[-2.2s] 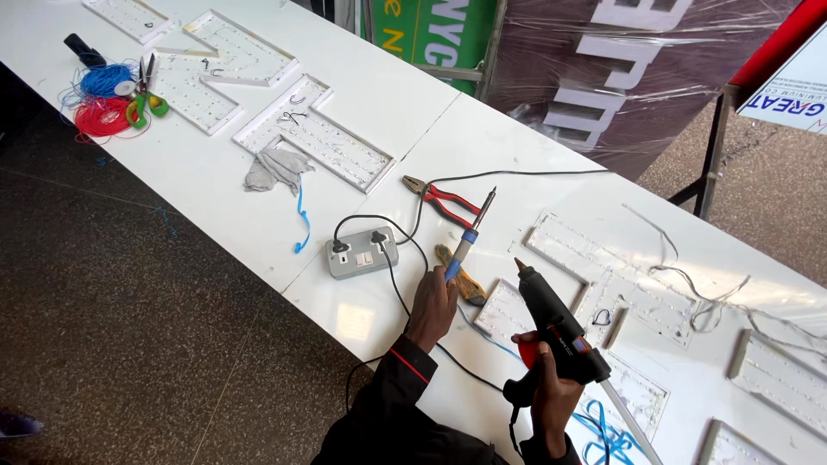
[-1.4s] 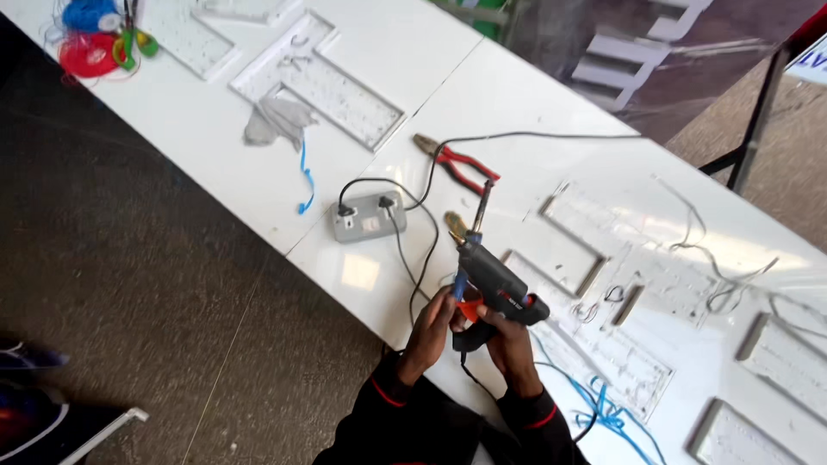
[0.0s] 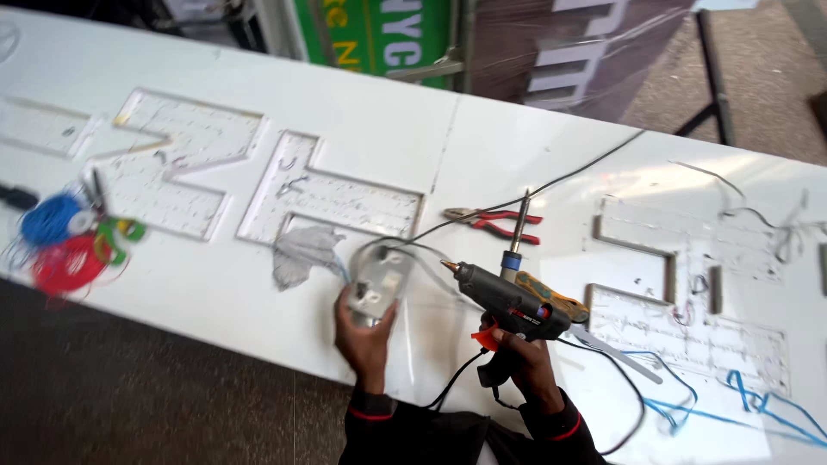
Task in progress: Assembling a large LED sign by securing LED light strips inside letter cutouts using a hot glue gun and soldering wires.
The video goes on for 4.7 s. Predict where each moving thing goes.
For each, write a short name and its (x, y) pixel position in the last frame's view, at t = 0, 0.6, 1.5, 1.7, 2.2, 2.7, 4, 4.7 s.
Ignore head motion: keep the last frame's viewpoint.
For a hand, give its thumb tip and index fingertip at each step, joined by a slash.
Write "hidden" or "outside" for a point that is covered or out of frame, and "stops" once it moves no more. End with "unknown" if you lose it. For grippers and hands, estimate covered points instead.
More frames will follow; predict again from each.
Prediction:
black hot glue gun: (507, 305) (534, 307) (657, 352) (672, 377) (730, 413) outside (767, 432) (670, 351)
blue-handled soldering iron: (512, 258) (538, 264) (675, 300) (710, 322) (797, 370) outside (826, 387) (565, 304)
grey double power socket box: (379, 284) (407, 298) (581, 354) (612, 328) (633, 342) (675, 338) (804, 407) (804, 407)
left hand: (394, 303)/(349, 288) (415, 328)/(374, 302) (619, 385)/(598, 349) (600, 378)/(580, 351) (651, 394)/(635, 382) (718, 408)/(696, 409) (779, 451)/(774, 430) (561, 354)/(562, 340)
right hand: (497, 333)/(491, 322) (518, 333)/(518, 307) (652, 392)/(638, 375) (672, 415)/(664, 408) (728, 452)/(723, 443) outside outside (651, 377)/(644, 364)

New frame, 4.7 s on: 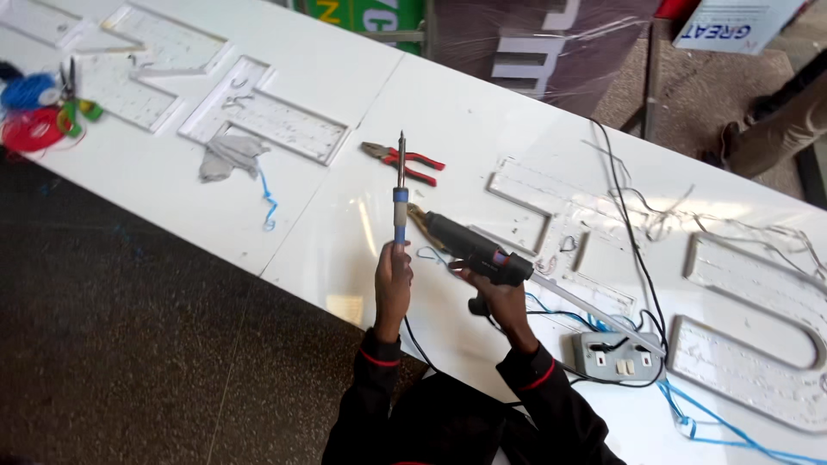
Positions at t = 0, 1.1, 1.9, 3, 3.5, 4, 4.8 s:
black hot glue gun: (476, 252) (617, 301) outside outside outside outside outside
blue-handled soldering iron: (401, 200) (373, 174) (423, 184) stops
grey double power socket box: (616, 358) (616, 358) (616, 358) (611, 356) (636, 355) (638, 366) (643, 372)
left hand: (396, 248)/(409, 245) (369, 212)/(352, 201) outside/(775, 451) (663, 361)/(656, 332) (665, 377)/(694, 342) (673, 396)/(699, 364) outside
right hand: (451, 267)/(457, 263) (592, 319)/(589, 301) outside outside outside outside outside/(825, 297)

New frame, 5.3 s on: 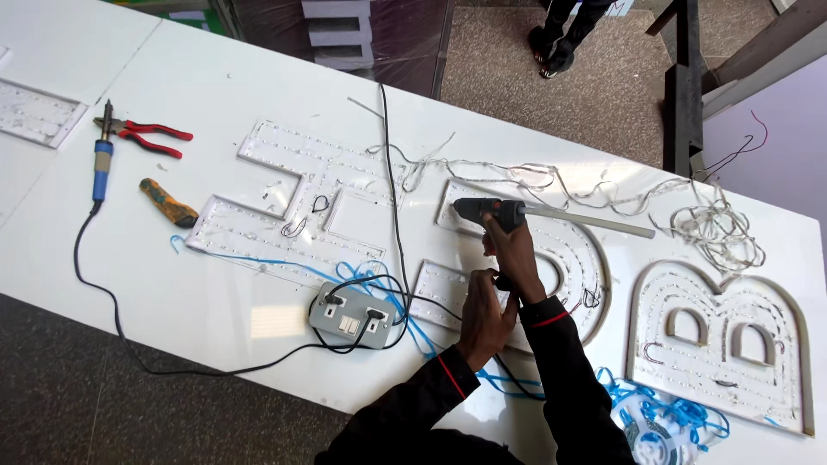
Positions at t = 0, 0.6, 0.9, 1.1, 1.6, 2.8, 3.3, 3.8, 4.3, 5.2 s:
black hot glue gun: (491, 213) (511, 213) (504, 209) (505, 209) (487, 228) (557, 251) (536, 242) (541, 222) (550, 235) (599, 256)
left hand: (515, 289)/(501, 277) (510, 294)/(506, 276) (504, 295)/(504, 273) (497, 288)/(499, 272) (472, 278)/(452, 259) (482, 283)/(466, 265) stops
right hand: (487, 216)/(487, 218) (506, 216)/(502, 219) (500, 211)/(499, 208) (500, 213)/(502, 209) (481, 230)/(486, 233) (554, 253)/(544, 258) (532, 243)/(535, 247) (533, 221)/(540, 228) (544, 236)/(544, 244) (581, 256)/(588, 250)

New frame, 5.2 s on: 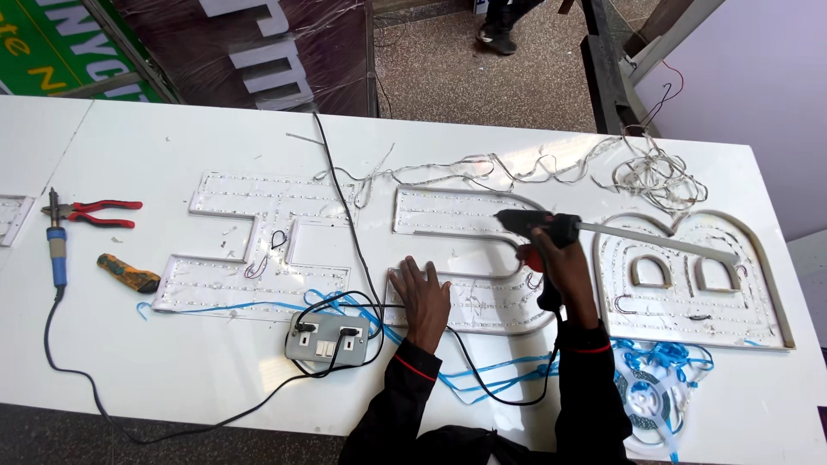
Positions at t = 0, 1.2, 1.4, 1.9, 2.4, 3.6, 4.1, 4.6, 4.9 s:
black hot glue gun: (539, 227) (540, 224) (531, 218) (551, 224) (555, 251) (574, 242) (569, 234) (581, 253) (582, 269)
right hand: (521, 232)/(531, 224) (531, 224)/(533, 231) (524, 222)/(527, 230) (541, 227)/(545, 235) (552, 251)/(544, 263) (562, 243)/(564, 253) (561, 234)/(570, 242) (571, 256)/(576, 251) (579, 274)/(582, 270)

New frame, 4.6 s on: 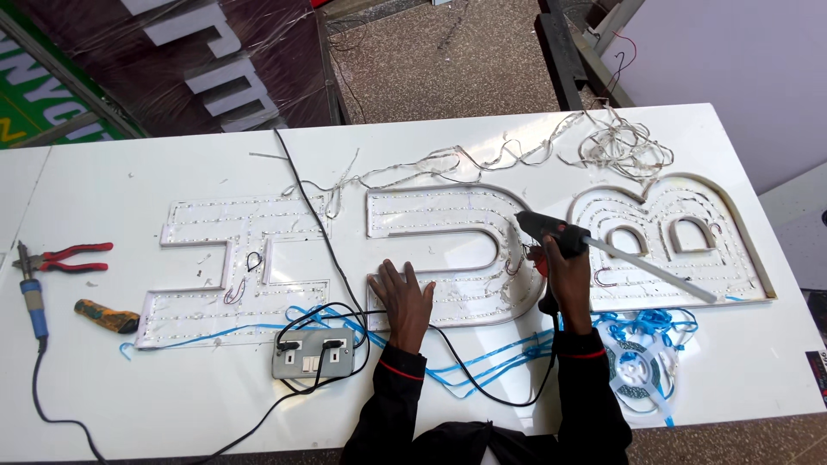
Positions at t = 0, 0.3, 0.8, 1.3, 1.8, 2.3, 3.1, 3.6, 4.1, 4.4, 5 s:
black hot glue gun: (553, 234) (558, 249) (556, 253) (570, 249) (565, 248) (559, 274) (564, 288) (558, 284) (559, 283) (574, 289) (570, 287)
left hand: (433, 284)/(408, 266) (432, 283)/(408, 266) (431, 285)/(407, 267) (432, 284)/(408, 266) (433, 284)/(407, 265) (532, 363)/(518, 317) (524, 379)/(521, 326) stops
right hand: (543, 239)/(549, 232) (554, 255)/(558, 250) (552, 256)/(551, 254) (565, 252)/(560, 247) (561, 252)/(559, 253) (555, 276)/(547, 291) (565, 293)/(553, 299) (561, 287)/(550, 291) (563, 287)/(551, 294) (576, 294)/(563, 299) (571, 289)/(560, 295)

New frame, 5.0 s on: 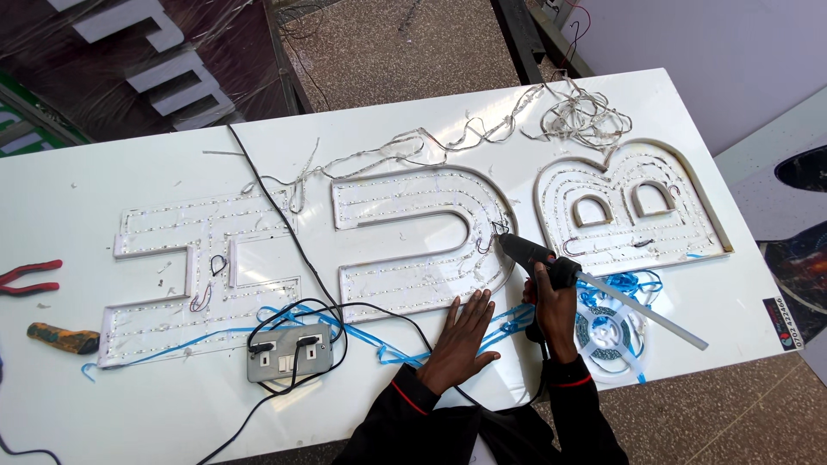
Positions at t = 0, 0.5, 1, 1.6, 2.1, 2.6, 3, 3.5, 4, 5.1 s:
black hot glue gun: (539, 261) (541, 278) (517, 291) (536, 294) (533, 293) (559, 262) (578, 242) (576, 236) (571, 237) (559, 242)
left hand: (499, 353)/(495, 303) (497, 353)/(492, 303) (500, 358)/(486, 308) (499, 359)/(485, 308) (499, 360)/(486, 311) (510, 348)/(499, 303) (552, 328)/(533, 287) (568, 306)/(534, 272) (563, 304)/(529, 269) (573, 300)/(531, 272)
right hand: (540, 263)/(531, 270) (539, 285)/(532, 282) (518, 295)/(517, 321) (533, 298)/(537, 323) (529, 298)/(535, 320) (554, 264)/(556, 276) (574, 246)/(579, 262) (574, 240)/(579, 258) (574, 240)/(577, 259) (557, 242)/(566, 248)

